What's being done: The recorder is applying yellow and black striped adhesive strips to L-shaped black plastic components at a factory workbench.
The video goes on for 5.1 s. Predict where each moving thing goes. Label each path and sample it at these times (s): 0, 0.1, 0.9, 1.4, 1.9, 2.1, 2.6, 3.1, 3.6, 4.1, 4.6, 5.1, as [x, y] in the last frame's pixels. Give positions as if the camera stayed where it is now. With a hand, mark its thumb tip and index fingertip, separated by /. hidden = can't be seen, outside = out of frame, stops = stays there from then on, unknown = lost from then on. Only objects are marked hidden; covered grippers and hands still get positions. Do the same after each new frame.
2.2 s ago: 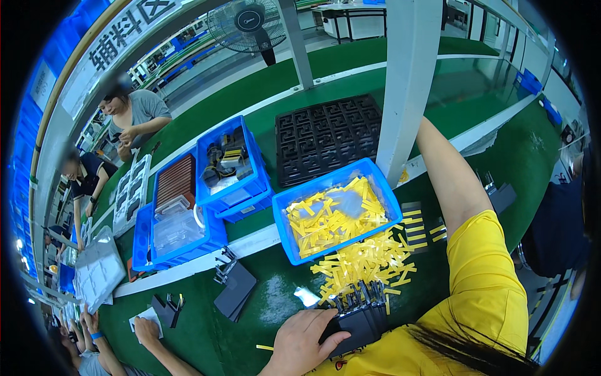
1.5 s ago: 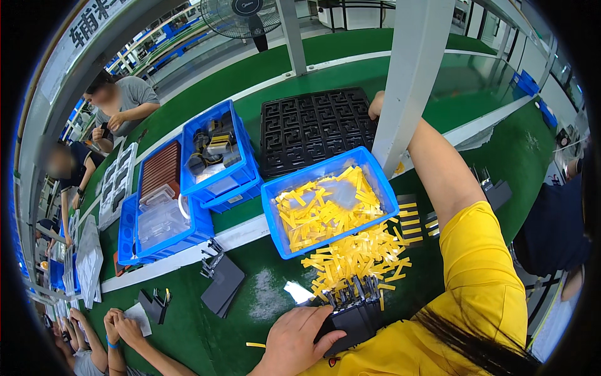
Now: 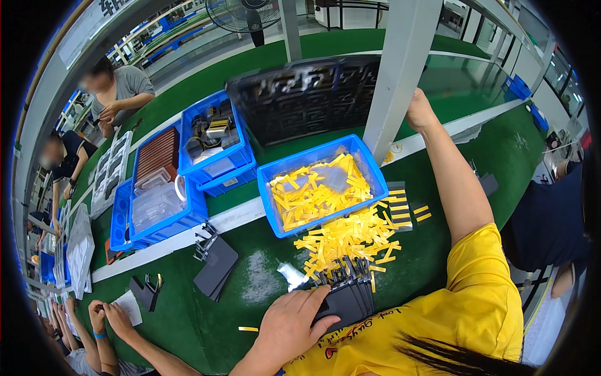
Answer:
yellow and black striped adhesive sheet: [398, 206] [398, 206] [398, 207] [401, 198] [300, 247] [326, 258] [371, 232] [363, 289] [358, 281] [357, 287] [368, 297] [365, 304]
L-shaped black component: [340, 305] [340, 305] [340, 305] [340, 305] [340, 305] [340, 305] [340, 305] [330, 299] stops
left hand: [337, 317]/[326, 288] [336, 318]/[326, 288] [319, 304]/[303, 271] [307, 287]/[296, 261] [294, 270]/[288, 260] [310, 280]/[300, 258] [289, 279]/[278, 266] [314, 304]/[310, 292] [311, 299]/[310, 293] [312, 299]/[314, 295] [306, 296]/[306, 291] [310, 298]/[313, 293]
right hand: [389, 100]/[387, 88] [388, 101]/[385, 89] [401, 203]/[394, 188] [403, 194]/[397, 169] [329, 256]/[323, 231] [322, 270]/[316, 259] [343, 245]/[340, 233] [341, 275]/[335, 270] [340, 276]/[335, 267] [347, 276]/[337, 269] [349, 275]/[350, 272] [356, 285]/[351, 286]

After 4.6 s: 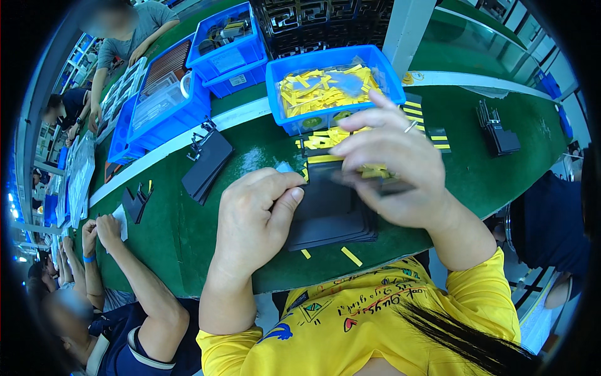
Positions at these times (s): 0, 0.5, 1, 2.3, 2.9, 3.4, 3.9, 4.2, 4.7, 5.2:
yellow and black striped adhesive sheet: [376, 183] [370, 197] [379, 156] [337, 152] [355, 147] [361, 160] [357, 165] [355, 169] [332, 192] [339, 183]
L-shaped black component: [324, 195] [324, 192] [322, 185] [211, 157] stops
L-shaped black component: hidden hidden hidden [333, 216] [337, 215] [331, 200] [332, 202] [335, 203] [330, 197] [326, 193]
left hand: [299, 192]/[300, 185] [303, 195]/[307, 185] [291, 186]/[292, 181] [303, 167]/[301, 147] [323, 236]/[318, 206] [306, 197]/[307, 190] [306, 199]/[307, 191] [311, 200]/[310, 193] [299, 192]/[300, 187] [294, 188]/[295, 180]
right hand: [353, 168]/[355, 157] [361, 186]/[355, 178] [353, 147]/[357, 136] [329, 167]/[325, 151] [341, 159]/[337, 144] [348, 163]/[342, 152] [352, 168]/[340, 155] [341, 170]/[342, 159] [361, 159]/[345, 157] [354, 167]/[354, 166]

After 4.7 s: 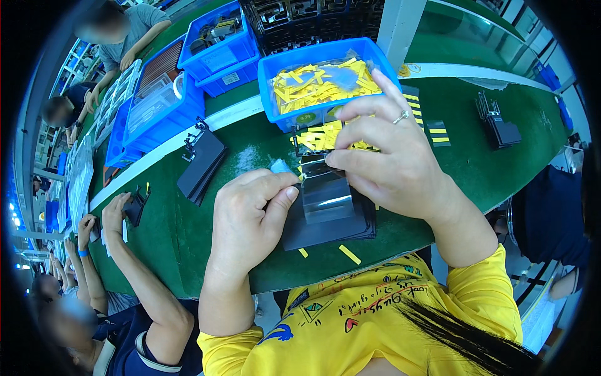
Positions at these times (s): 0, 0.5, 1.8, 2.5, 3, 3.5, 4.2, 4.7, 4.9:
yellow and black striped adhesive sheet: [326, 190] [332, 181] [359, 146] [334, 154] [334, 186] [332, 189] [337, 152] [326, 161] [345, 120]
L-shaped black component: [324, 196] [319, 191] [317, 185] [310, 173] [297, 194] [297, 194] [199, 151] stops
left hand: [293, 191]/[293, 186] [287, 187]/[288, 179] [288, 187]/[287, 181] [282, 172]/[283, 161] [260, 160]/[254, 146] [262, 163]/[261, 156] [194, 153]/[189, 148] [296, 171]/[290, 159] [274, 171]/[268, 159]
right hand: [355, 155]/[338, 154] [348, 164]/[347, 163] [347, 150]/[350, 140] [323, 181]/[318, 160] [323, 201]/[316, 188] [321, 203]/[313, 192] [323, 166]/[321, 155] [321, 163]/[317, 152] [336, 135]/[330, 124]

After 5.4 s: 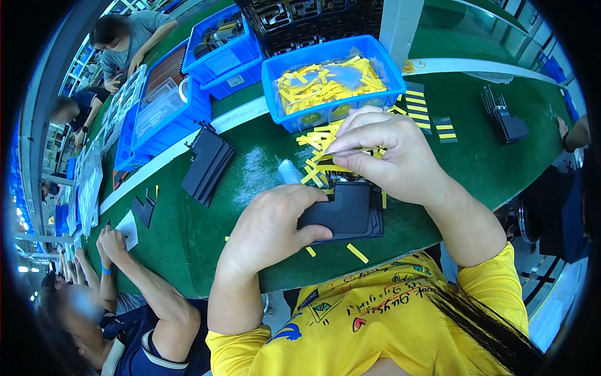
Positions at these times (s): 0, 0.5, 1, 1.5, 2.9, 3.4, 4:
yellow and black striped adhesive sheet: [346, 153] [350, 157] [352, 156] [349, 158] [328, 185] [338, 169] [346, 143]
L-shaped black component: [342, 211] [334, 200] [336, 202] [334, 201] [322, 182] [324, 185] [324, 180]
left hand: [328, 229]/[320, 202] [310, 201]/[307, 190] [311, 202]/[310, 193] [310, 202]/[309, 193] [294, 193]/[292, 183] [299, 192]/[298, 183] [297, 189]/[295, 181]
right hand: [341, 163]/[334, 151] [346, 162]/[339, 155] [346, 163]/[341, 157] [344, 163]/[341, 157] [350, 174]/[347, 174] [351, 159]/[349, 156] [353, 148]/[355, 139]

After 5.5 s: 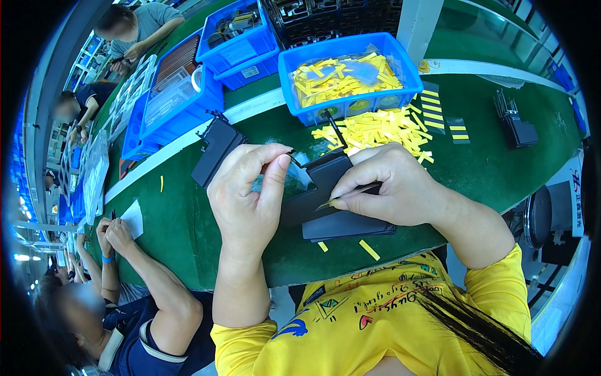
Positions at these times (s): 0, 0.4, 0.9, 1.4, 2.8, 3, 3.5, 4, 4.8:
yellow and black striped adhesive sheet: [349, 195] [348, 178] [347, 153] [337, 152] [353, 150] [354, 151] [358, 152] [342, 158] [344, 170]
L-shaped black component: [319, 188] [327, 165] [218, 144] stops
L-shaped black component: [346, 225] [346, 225] [346, 225] [346, 225] [350, 190] [351, 191] [352, 190] [348, 184] [347, 182]
left hand: [287, 156]/[283, 150] [302, 163]/[297, 151] [212, 144]/[202, 138] [313, 162]/[309, 142] [327, 193]/[328, 183] [328, 193]/[328, 183] [330, 191]/[331, 182] [320, 184]/[320, 177] [324, 184]/[327, 173]
right hand: [342, 204]/[340, 199] [340, 194]/[337, 186] [342, 171]/[338, 158] [344, 156]/[342, 146] [359, 155]/[356, 143] [362, 154]/[359, 145] [363, 156]/[362, 146] [372, 153]/[364, 150] [361, 169]/[361, 168]

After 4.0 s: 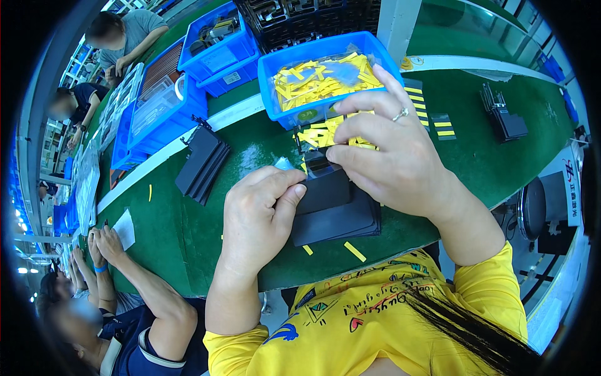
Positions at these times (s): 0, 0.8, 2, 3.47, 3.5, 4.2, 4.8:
yellow and black striped adhesive sheet: [320, 162] [322, 174] [320, 153] [312, 190] [312, 188] [314, 155] [330, 137]
L-shaped black component: [326, 188] [324, 186] [313, 168] [302, 190] [302, 189] [204, 175] [204, 175]
left hand: [300, 188]/[300, 181] [304, 188]/[305, 177] [289, 172]/[289, 160] [271, 163]/[267, 159] [271, 162]/[267, 158] [266, 162]/[259, 145] [312, 203]/[301, 182]
right hand: [351, 155]/[341, 152] [339, 171]/[337, 171] [337, 148]/[339, 141] [326, 194]/[322, 188] [325, 194]/[322, 187] [322, 164]/[318, 152] [340, 137]/[336, 130]

